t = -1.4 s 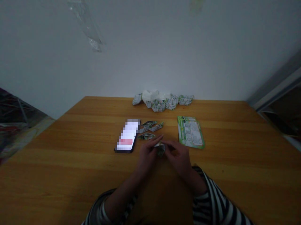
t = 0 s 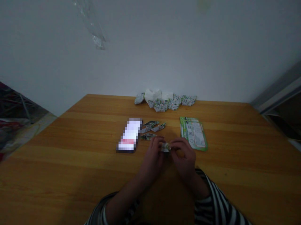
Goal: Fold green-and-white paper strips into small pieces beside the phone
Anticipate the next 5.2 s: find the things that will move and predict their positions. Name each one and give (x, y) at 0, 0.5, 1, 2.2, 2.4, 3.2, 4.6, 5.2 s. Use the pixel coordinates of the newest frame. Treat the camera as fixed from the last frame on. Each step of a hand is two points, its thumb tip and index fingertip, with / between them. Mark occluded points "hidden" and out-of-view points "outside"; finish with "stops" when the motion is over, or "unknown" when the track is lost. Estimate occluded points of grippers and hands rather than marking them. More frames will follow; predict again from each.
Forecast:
folded green-and-white paper: (165, 148) (165, 148) (167, 147) (158, 148) (156, 144) (158, 151) (162, 148) (168, 147)
left hand: (161, 153)/(166, 143) (163, 151)/(164, 145) (162, 151)/(166, 134) (156, 139)/(160, 134) (155, 137)/(157, 132) (156, 144)/(159, 137) (156, 142)/(157, 129) (169, 152)/(175, 144)
right hand: (173, 148)/(168, 148) (172, 149)/(167, 150) (171, 149)/(165, 142) (165, 152)/(165, 140) (160, 159)/(157, 149) (162, 158)/(162, 152) (161, 158)/(159, 156) (168, 144)/(168, 132)

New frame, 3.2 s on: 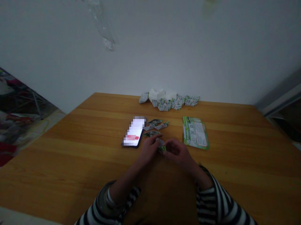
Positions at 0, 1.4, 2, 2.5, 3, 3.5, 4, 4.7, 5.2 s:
folded green-and-white paper: (161, 147) (165, 144) (171, 144) (166, 143) (167, 142) (169, 137) (169, 139) (168, 141) (166, 143)
left hand: (159, 141)/(162, 135) (160, 138)/(161, 127) (172, 148)/(177, 141) (167, 140)/(165, 133) (166, 139)/(165, 135) (169, 142)/(168, 135) (167, 144)/(171, 136) (167, 145)/(172, 137) (167, 138)/(170, 143)
right hand: (165, 153)/(165, 148) (164, 153)/(162, 152) (171, 140)/(171, 130) (166, 145)/(166, 134) (170, 141)/(168, 144) (170, 141)/(166, 145) (170, 142)/(164, 141) (170, 141)/(167, 145) (169, 141)/(170, 143)

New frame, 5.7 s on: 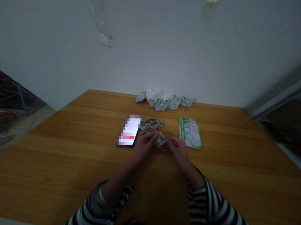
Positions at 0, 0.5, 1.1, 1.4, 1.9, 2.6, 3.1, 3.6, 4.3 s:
left hand: (159, 135)/(162, 135) (158, 135)/(161, 138) (163, 141)/(164, 142) (162, 140)/(163, 144) (160, 137)/(160, 141) (161, 148)/(164, 139) (161, 145)/(163, 138) (162, 143)/(163, 140) (165, 139)/(166, 134)
right hand: (167, 139)/(165, 143) (168, 138)/(165, 146) (164, 141)/(163, 143) (166, 140)/(165, 143) (161, 149)/(161, 138) (167, 145)/(166, 143) (168, 144)/(166, 142) (168, 142)/(168, 143) (169, 139)/(172, 142)

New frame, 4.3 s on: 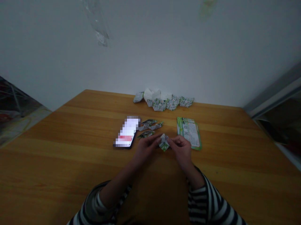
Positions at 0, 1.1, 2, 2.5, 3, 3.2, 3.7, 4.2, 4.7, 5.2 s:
folded green-and-white paper: (164, 142) (159, 144) (157, 145) (162, 145) (164, 140) (164, 138) (163, 139) (162, 146) (166, 143) (163, 143)
left hand: (163, 141)/(164, 135) (158, 138)/(162, 138) (156, 136)/(166, 139) unknown
right hand: (167, 140)/(170, 143) (164, 142)/(168, 136) (163, 151)/(162, 135) (170, 147)/(164, 145) (167, 142)/(166, 144) (167, 140)/(169, 145) (166, 140)/(170, 141) (164, 143)/(164, 138) (167, 139)/(162, 137) (164, 142)/(160, 137)

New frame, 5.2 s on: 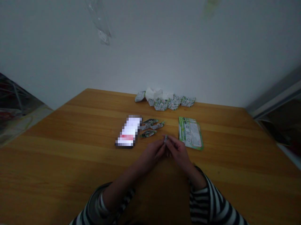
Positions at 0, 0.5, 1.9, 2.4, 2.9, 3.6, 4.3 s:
left hand: (167, 146)/(169, 150) (168, 148)/(173, 150) (164, 144)/(164, 146) (162, 142)/(164, 143) (165, 144)/(168, 140) (165, 144)/(165, 143) (157, 139)/(162, 137)
right hand: (166, 142)/(162, 137) (167, 141)/(162, 138) (164, 146)/(163, 150) (165, 143)/(162, 144) (167, 141)/(166, 142) (167, 141)/(167, 143) (173, 139)/(173, 141)

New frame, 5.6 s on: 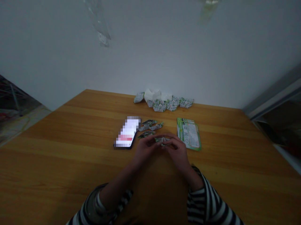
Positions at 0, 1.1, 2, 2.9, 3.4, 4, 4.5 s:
folded green-and-white paper: (162, 142) (162, 143) (162, 141) (165, 146) (165, 148) (156, 139) (157, 138)
left hand: (163, 143)/(162, 136) (160, 144)/(161, 141) (162, 143)/(156, 142) (165, 148)/(164, 150) (166, 151)/(167, 154) (154, 137)/(154, 126) (159, 141)/(159, 129)
right hand: (163, 146)/(162, 146) (168, 145)/(167, 146) (166, 143)/(166, 141) (165, 144)/(166, 136) (166, 143)/(165, 133) (178, 144)/(179, 133) (186, 151)/(179, 136)

